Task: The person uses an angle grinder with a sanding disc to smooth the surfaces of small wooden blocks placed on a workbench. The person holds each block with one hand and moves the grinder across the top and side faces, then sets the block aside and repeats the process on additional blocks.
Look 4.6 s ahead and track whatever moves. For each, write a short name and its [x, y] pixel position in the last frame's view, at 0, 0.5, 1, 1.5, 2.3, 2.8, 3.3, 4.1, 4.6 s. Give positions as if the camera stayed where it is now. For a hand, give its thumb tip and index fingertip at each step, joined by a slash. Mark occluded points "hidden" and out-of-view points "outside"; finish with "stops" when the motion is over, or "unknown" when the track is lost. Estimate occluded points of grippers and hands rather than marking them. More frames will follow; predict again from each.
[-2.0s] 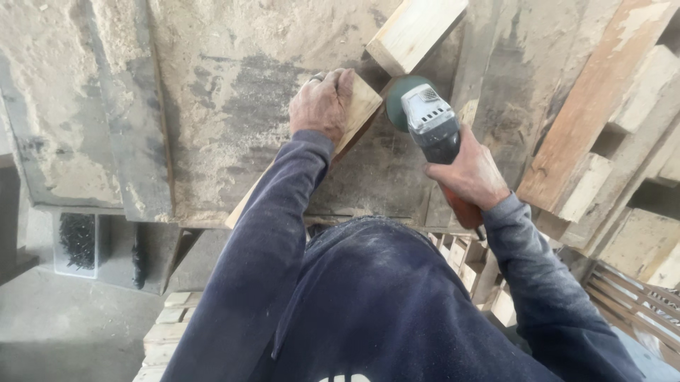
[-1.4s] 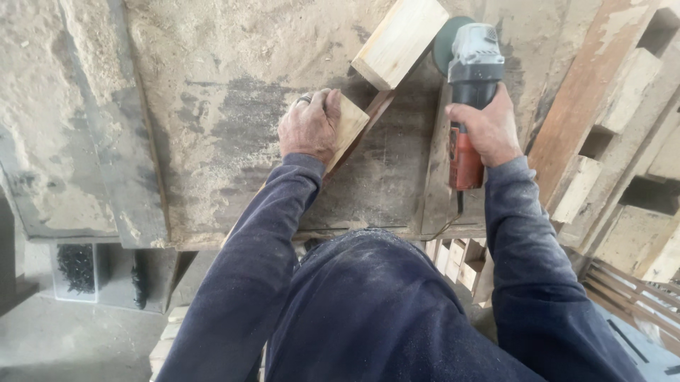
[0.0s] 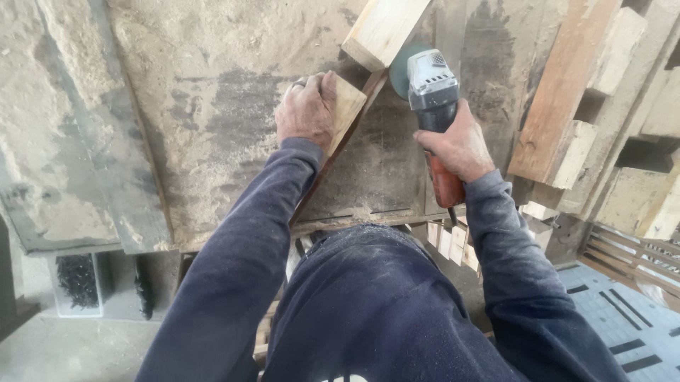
orange and black angle grinder: [436, 115] [443, 124] [445, 122] [409, 170] [363, 229] [341, 268] [349, 261] [435, 178] [511, 202]
wooden plank with three blocks: [338, 108] [334, 114] [331, 112] [334, 117] [328, 135] [328, 142] [334, 135] [336, 119] [324, 113]
left hand: [334, 74]/[327, 83] [271, 184]/[262, 182] [265, 181]/[259, 184] [268, 184]/[264, 184] [260, 199]/[259, 191] [265, 196]/[263, 172] [268, 197]/[267, 173] [265, 209]/[254, 185] [331, 86]/[301, 74]
right hand: [422, 136]/[449, 107] [433, 148]/[451, 109] [439, 150]/[450, 103] [400, 193]/[415, 153] [358, 258]/[375, 211] [342, 298]/[353, 248] [350, 290]/[356, 239] [427, 200]/[435, 157] [501, 217]/[503, 190]

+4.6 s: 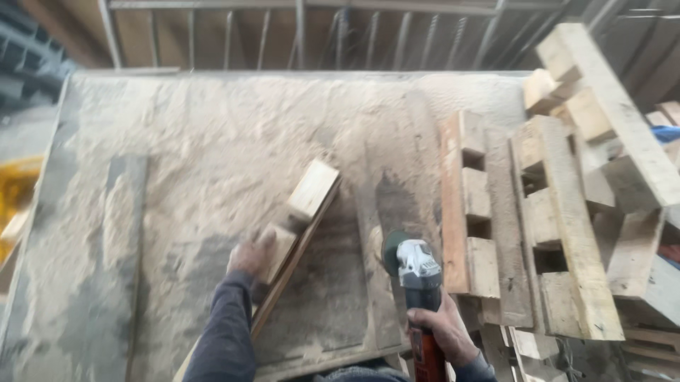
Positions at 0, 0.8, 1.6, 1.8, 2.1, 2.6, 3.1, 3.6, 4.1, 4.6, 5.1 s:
orange and black angle grinder: [422, 297] [402, 318] outside outside outside outside outside outside outside outside outside
wooden plank with three blocks: [274, 250] [305, 257] [289, 274] [294, 292] [298, 293] [309, 288] [311, 290] [310, 291] [309, 288] [304, 290] [300, 291]
left hand: [275, 230]/[258, 227] [318, 283]/[301, 226] [258, 324]/[324, 289] [330, 379]/[344, 342] [354, 353]/[342, 339] [373, 330]/[358, 327] [371, 331]/[352, 333] [370, 330]/[352, 334] [370, 327]/[355, 327] stops
right hand: [413, 310]/[417, 290] [391, 320]/[405, 304] outside outside outside outside outside outside outside outside outside

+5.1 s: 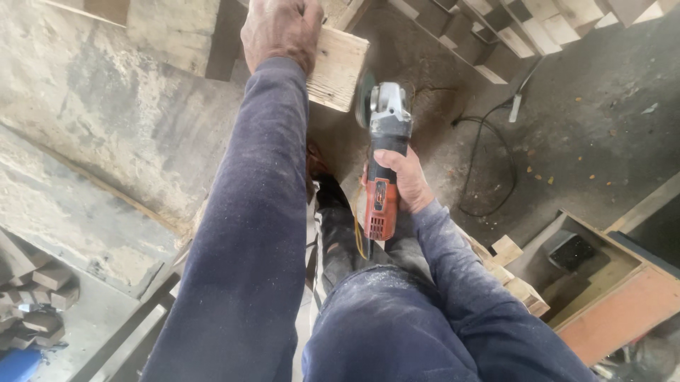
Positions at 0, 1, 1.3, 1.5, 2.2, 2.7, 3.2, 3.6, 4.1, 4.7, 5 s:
orange and black angle grinder: [386, 155] [374, 170] [375, 168] [373, 178] [395, 130] [387, 151] [390, 133] [376, 172] [388, 158] [385, 162] [394, 153]
left hand: outside/[306, 17] [306, 3]/[290, 24] outside/[291, 14] outside/[304, 22] outside/[299, 22] outside/[304, 23] outside/[309, 19] outside/[302, 25] outside/[306, 26] outside/[306, 22] outside/[308, 16]
right hand: [381, 154]/[375, 151] [370, 169]/[361, 165] [372, 165]/[365, 160] [367, 174]/[359, 171] [389, 129]/[384, 124] [384, 149]/[375, 146] [388, 132]/[382, 126] [373, 175]/[362, 175] [381, 160]/[373, 156] [383, 161]/[368, 169] [393, 146]/[380, 150]

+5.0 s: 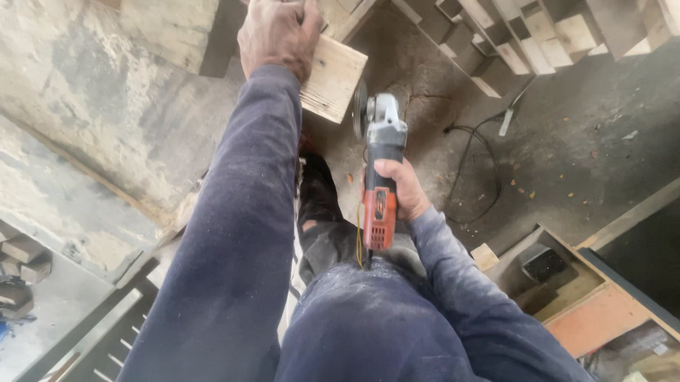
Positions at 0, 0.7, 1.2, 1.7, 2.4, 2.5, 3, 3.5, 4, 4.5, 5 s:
orange and black angle grinder: [382, 166] [385, 151] [390, 161] [417, 181] [396, 174] [398, 175] [389, 168] [366, 159] [369, 157] [377, 149] [382, 139]
wooden plank with three blocks: [170, 28] [170, 2] outside outside outside outside outside stops
left hand: outside/[309, 22] [248, 102]/outside [229, 50]/outside outside [165, 127]/[203, 84] [198, 96]/[219, 50] [333, 24]/outside outside/[311, 10] stops
right hand: [381, 159]/[369, 161] [385, 146]/[369, 153] [391, 151]/[380, 153] [419, 173]/[400, 179] [399, 167]/[381, 173] [402, 169]/[384, 174] [386, 169]/[382, 155] [358, 160]/[355, 151] [362, 159]/[358, 149] [371, 145]/[367, 138] [376, 138]/[370, 132]

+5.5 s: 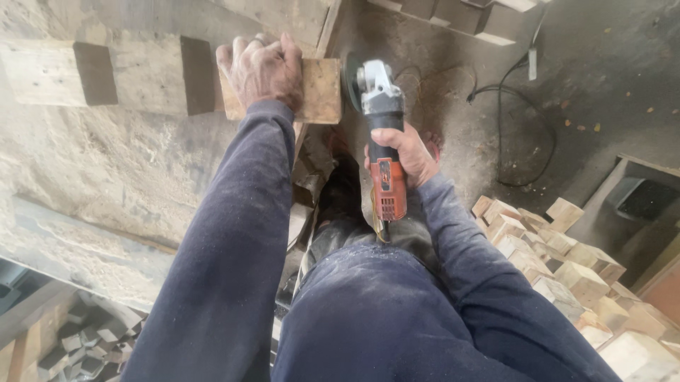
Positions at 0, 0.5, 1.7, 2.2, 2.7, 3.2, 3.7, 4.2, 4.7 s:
orange and black angle grinder: [385, 135] [388, 139] [387, 142] [384, 163] [384, 173] [382, 181] [384, 175] [385, 155] [388, 152]
right hand: [379, 134]/[375, 127] [379, 135]/[376, 130] [378, 140]/[375, 133] [377, 161]/[372, 156] [376, 173]/[372, 167] [376, 182]/[373, 174] [376, 173]/[372, 166] [381, 151]/[375, 148] [382, 150]/[377, 145]

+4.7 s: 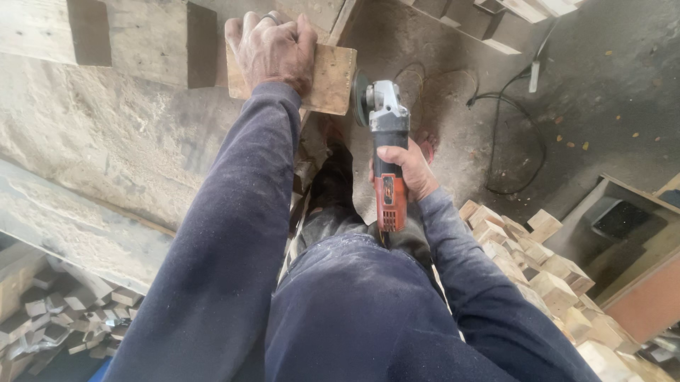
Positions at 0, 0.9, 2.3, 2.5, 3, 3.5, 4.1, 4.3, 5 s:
orange and black angle grinder: [389, 152] [390, 175] [388, 166] [387, 171] [385, 177] [385, 161] [386, 135] [383, 139] [392, 144]
right hand: [384, 149]/[378, 143] [383, 174]/[378, 159] [382, 169]/[375, 155] [381, 174]/[373, 159] [378, 175]/[376, 162] [380, 161]/[375, 151] [377, 141]/[378, 129] [376, 150]/[376, 138] [381, 147]/[381, 127]

